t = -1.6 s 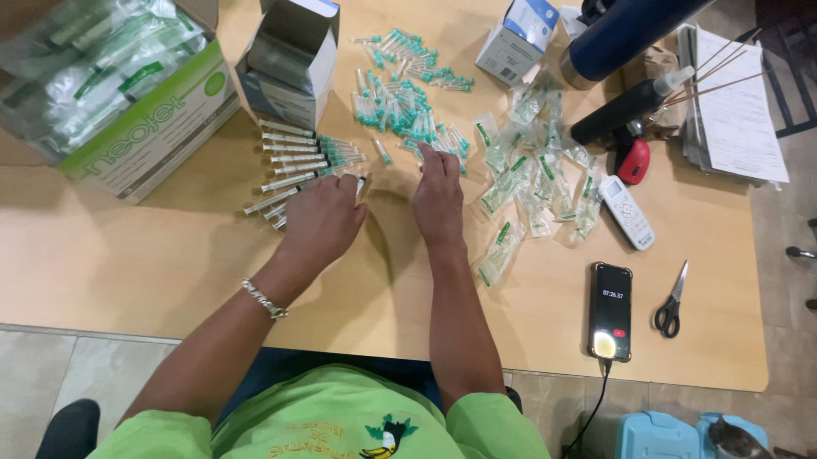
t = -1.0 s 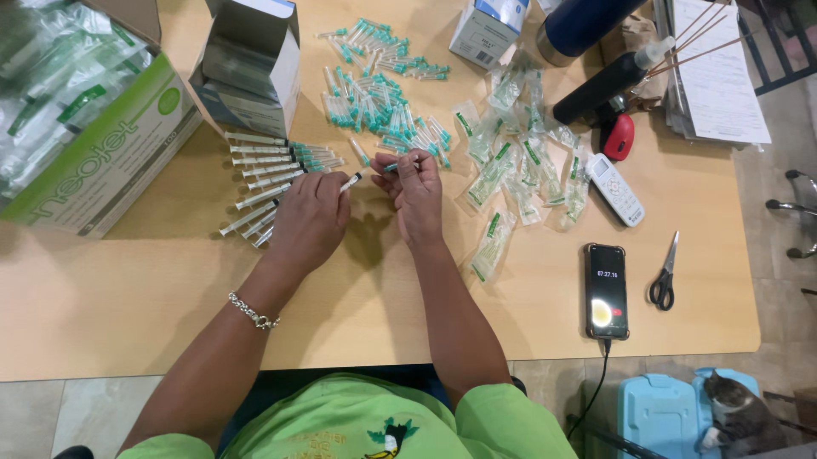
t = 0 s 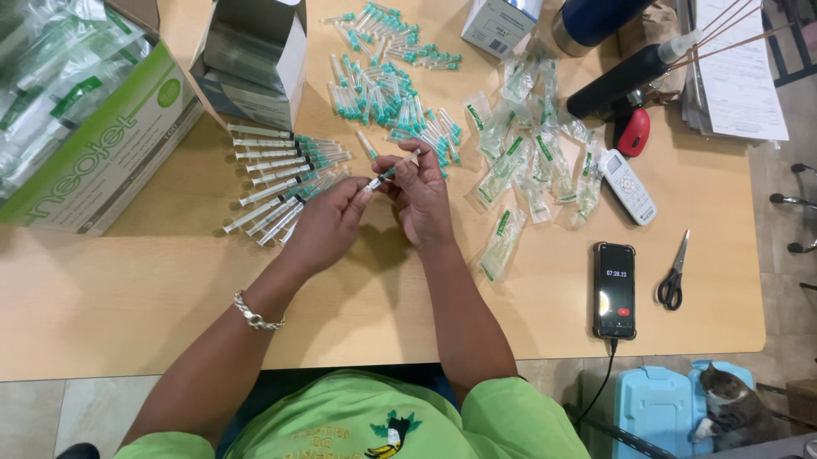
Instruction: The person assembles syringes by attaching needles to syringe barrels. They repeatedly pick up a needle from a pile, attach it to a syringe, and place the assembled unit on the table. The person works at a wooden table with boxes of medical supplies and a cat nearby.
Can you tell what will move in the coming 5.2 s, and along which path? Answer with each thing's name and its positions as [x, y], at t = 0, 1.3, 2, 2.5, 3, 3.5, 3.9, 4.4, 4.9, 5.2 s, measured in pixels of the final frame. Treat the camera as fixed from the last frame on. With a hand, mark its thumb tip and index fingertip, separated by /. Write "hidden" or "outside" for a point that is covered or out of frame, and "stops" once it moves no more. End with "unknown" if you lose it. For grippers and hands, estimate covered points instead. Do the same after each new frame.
clear plastic syringe: [370, 186] [330, 224] [319, 247] stops
capped needle with teal hub: [396, 167] [346, 205] [345, 214] stops
clear plastic syringe: hidden hidden hidden hidden hidden outside [260, 144] [333, 178] [338, 173] [346, 178]
clear and green syringe wrapper: hidden hidden hidden hidden [18, 100] [3, 100] [266, 149] [333, 179] [332, 170] [341, 176]
left hand: [368, 192]/[374, 189] [325, 243]/[311, 239] [68, 121]/[38, 111] [51, 119]/[37, 141] [27, 141]/[20, 129] [10, 89]/[22, 109] [294, 157]/[278, 134] [322, 163]/[310, 158] [315, 162]/[302, 139] [319, 166]/[296, 154]
right hand: [400, 162]/[408, 150] [357, 187]/[355, 195] [359, 194]/[358, 204] [357, 195]/[356, 205] [355, 196]/[354, 205] [354, 195]/[352, 202] [369, 196]/[371, 172] [353, 200]/[356, 177] [367, 193]/[364, 180] [368, 195]/[372, 167]

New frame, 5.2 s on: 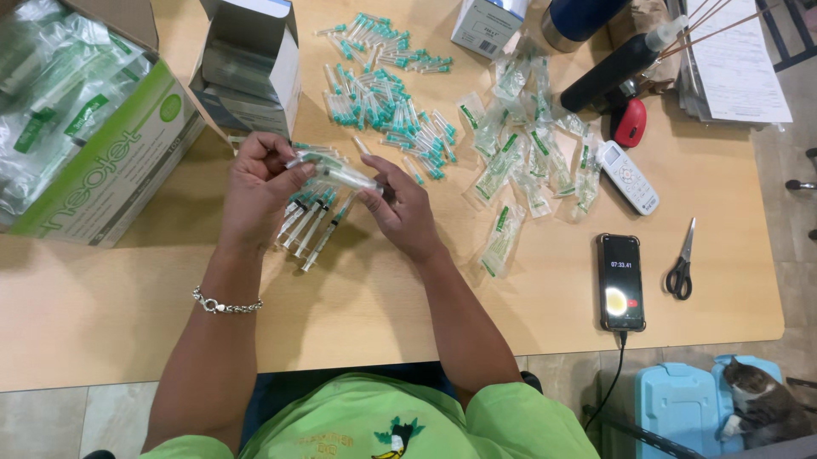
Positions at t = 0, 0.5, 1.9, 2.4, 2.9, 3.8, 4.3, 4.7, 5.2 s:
clear plastic syringe: [340, 173] [337, 185] [326, 154] [266, 141] [299, 166] [327, 186] [316, 183] stops
clear and green syringe wrapper: [334, 171] [334, 184] [357, 157] [373, 137] [403, 220] [339, 246] stops
left hand: [313, 163]/[291, 153] [335, 191]/[324, 160] [308, 159]/[332, 172] [255, 132]/[262, 136] [283, 140]/[296, 159] [322, 155]/[336, 171] [306, 150]/[321, 169] stops
right hand: [361, 188]/[363, 161] [366, 192]/[372, 188] [382, 177]/[384, 162] [398, 182]/[410, 167] [385, 258]/[404, 227] [381, 179]/[373, 170] [424, 172]/[420, 163] [431, 168]/[431, 154] [410, 173]/[414, 161]

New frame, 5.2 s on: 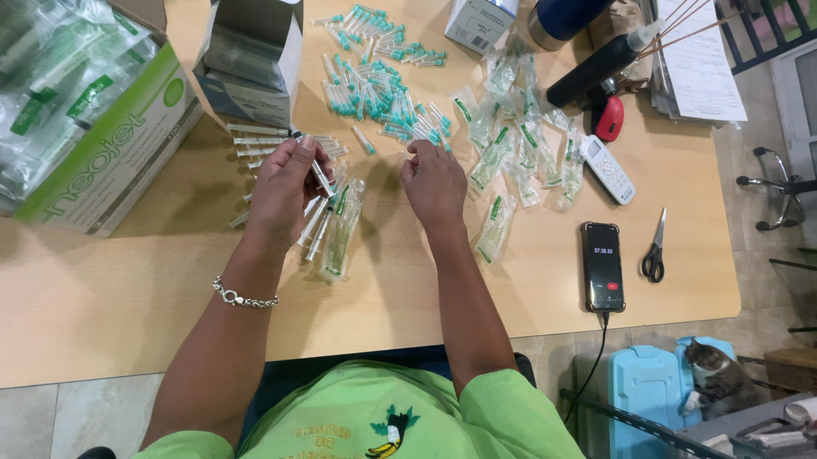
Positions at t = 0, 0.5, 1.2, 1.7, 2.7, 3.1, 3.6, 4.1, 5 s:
clear plastic syringe: [318, 172] [326, 175] [367, 189] [365, 189] [349, 166] [332, 171] [312, 177] [293, 183] [293, 183]
clear and green syringe wrapper: [342, 229] [342, 229] [342, 229] [342, 229] [342, 229] [349, 231] [367, 224] [387, 208] [509, 95]
capped needle with teal hub: [411, 159] [408, 158] [401, 161] [393, 173] [371, 154] [357, 155] [340, 155] [324, 156] [324, 156]
left hand: [310, 136]/[323, 155] [320, 142]/[331, 162] [378, 185]/[383, 191] [374, 188]/[379, 185] [358, 175]/[352, 166] [306, 177]/[304, 150] [323, 197]/[312, 167] [373, 231]/[360, 224] [365, 225]/[357, 223]
right hand: [408, 164]/[412, 152] [417, 151]/[414, 147] [418, 154]/[422, 154] [406, 162]/[414, 160] [390, 163]/[396, 152] [350, 204]/[379, 177] [372, 212]/[383, 179] [383, 199]/[412, 184] [507, 123]/[513, 116]

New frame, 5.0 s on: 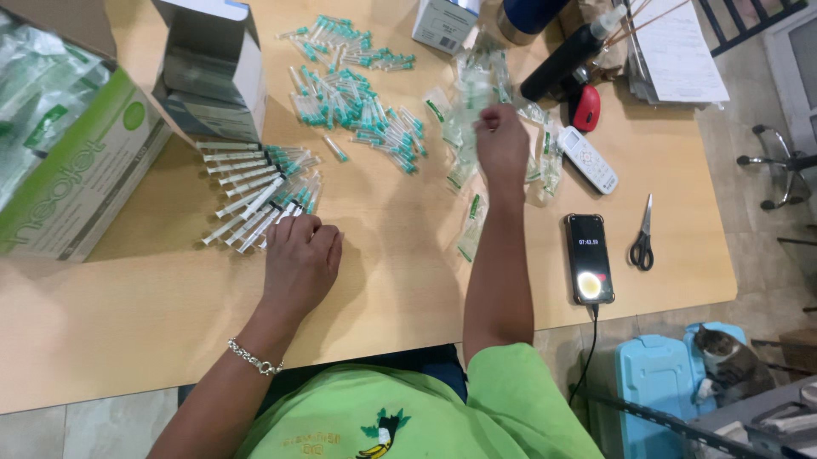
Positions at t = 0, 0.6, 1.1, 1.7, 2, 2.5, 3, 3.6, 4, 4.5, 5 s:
clear and green syringe wrapper: [477, 96] [486, 98] [510, 128] [526, 185] [525, 236] stops
clear plastic syringe: hidden hidden hidden hidden hidden hidden hidden hidden [211, 131] [331, 191] [324, 196]
clear and green syringe wrapper: hidden hidden hidden hidden hidden hidden hidden hidden [217, 126] [327, 193] [322, 198]
left hand: [338, 235]/[331, 234] [335, 238]/[328, 237] [314, 226]/[308, 226] [317, 224]/[310, 226] [319, 224]/[313, 226] [294, 211]/[289, 211] [32, 136]/outside outside [150, 179]/[154, 194] [301, 189]/[307, 186] [311, 188]/[286, 208]
right hand: [477, 124]/[483, 116] [491, 123]/[488, 110] [528, 130]/[520, 118] [571, 132]/[556, 131] [598, 164]/[584, 167] [402, 151]/[394, 162] [360, 179]/[357, 188] [352, 184]/[353, 194] [346, 197]/[361, 164] [351, 199]/[351, 191] [342, 202]/[338, 191]

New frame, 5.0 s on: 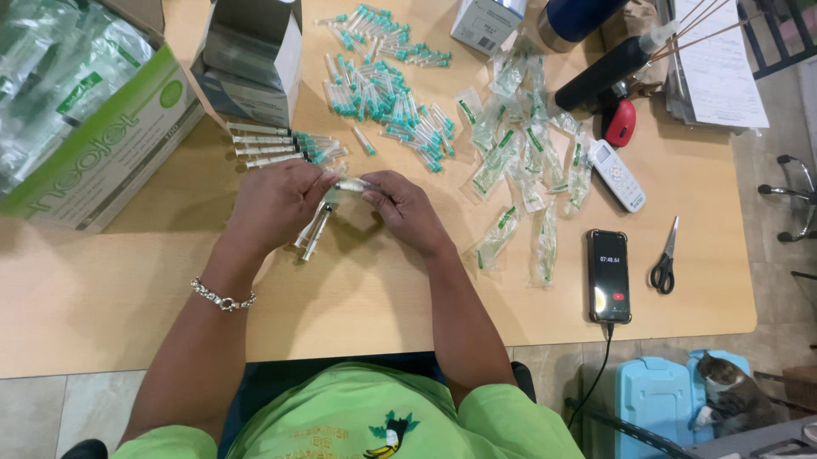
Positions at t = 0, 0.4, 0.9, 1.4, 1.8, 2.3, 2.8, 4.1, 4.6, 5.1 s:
clear plastic syringe: [347, 185] [353, 169] [348, 175] [317, 165] [282, 150] [288, 148] [291, 152] [302, 159] [319, 187] [346, 181]
clear and green syringe wrapper: [345, 187] [363, 187] [350, 198] [321, 172] [414, 118] [495, 89] [490, 119] [446, 100] stops
capped needle with teal hub: [364, 140] [364, 140] [364, 140] [364, 140] [364, 140] [364, 140] [364, 140] [364, 139] [378, 151] [381, 164]
left hand: [335, 175]/[307, 194] [365, 210]/[359, 217] [354, 183]/[357, 168] [313, 154]/[322, 152] [256, 129]/[277, 141] [260, 127]/[283, 138] [268, 127]/[289, 139] [283, 132]/[302, 145] [318, 146]/[332, 167] [363, 181]/[361, 175]
right hand: [364, 193]/[361, 181] [361, 183]/[355, 164] [366, 186]/[358, 173] [367, 186]/[359, 177] [435, 157]/[430, 143] [511, 117]/[521, 114] [523, 121]/[534, 112] [364, 148]/[368, 135] [374, 159]/[375, 153] [379, 166]/[388, 159]

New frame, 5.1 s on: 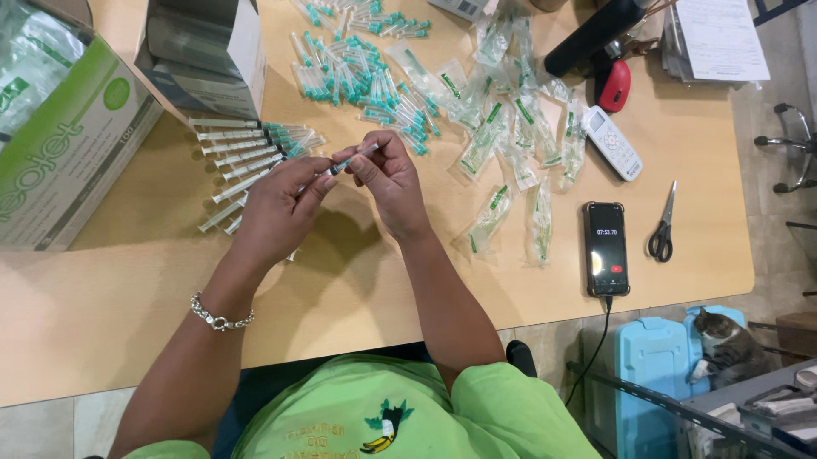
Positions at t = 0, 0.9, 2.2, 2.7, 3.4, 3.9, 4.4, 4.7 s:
clear plastic syringe: [320, 177] [323, 176] [342, 176] [341, 174] [349, 177] [346, 214] stops
capped needle with teal hub: [357, 156] [356, 157] [367, 151] [370, 146] [372, 142] [359, 174] stops
left hand: [339, 176]/[336, 169] [334, 179]/[332, 169] [336, 180]/[342, 190] [339, 182]/[344, 194] [352, 198]/[325, 211] [311, 210]/[266, 219] outside outside
right hand: [355, 158]/[364, 149] [344, 158]/[356, 150] [366, 155]/[365, 141] [372, 148]/[373, 135] [364, 146]/[370, 132] [352, 161]/[366, 138] [361, 153]/[358, 145] [360, 154]/[354, 147]

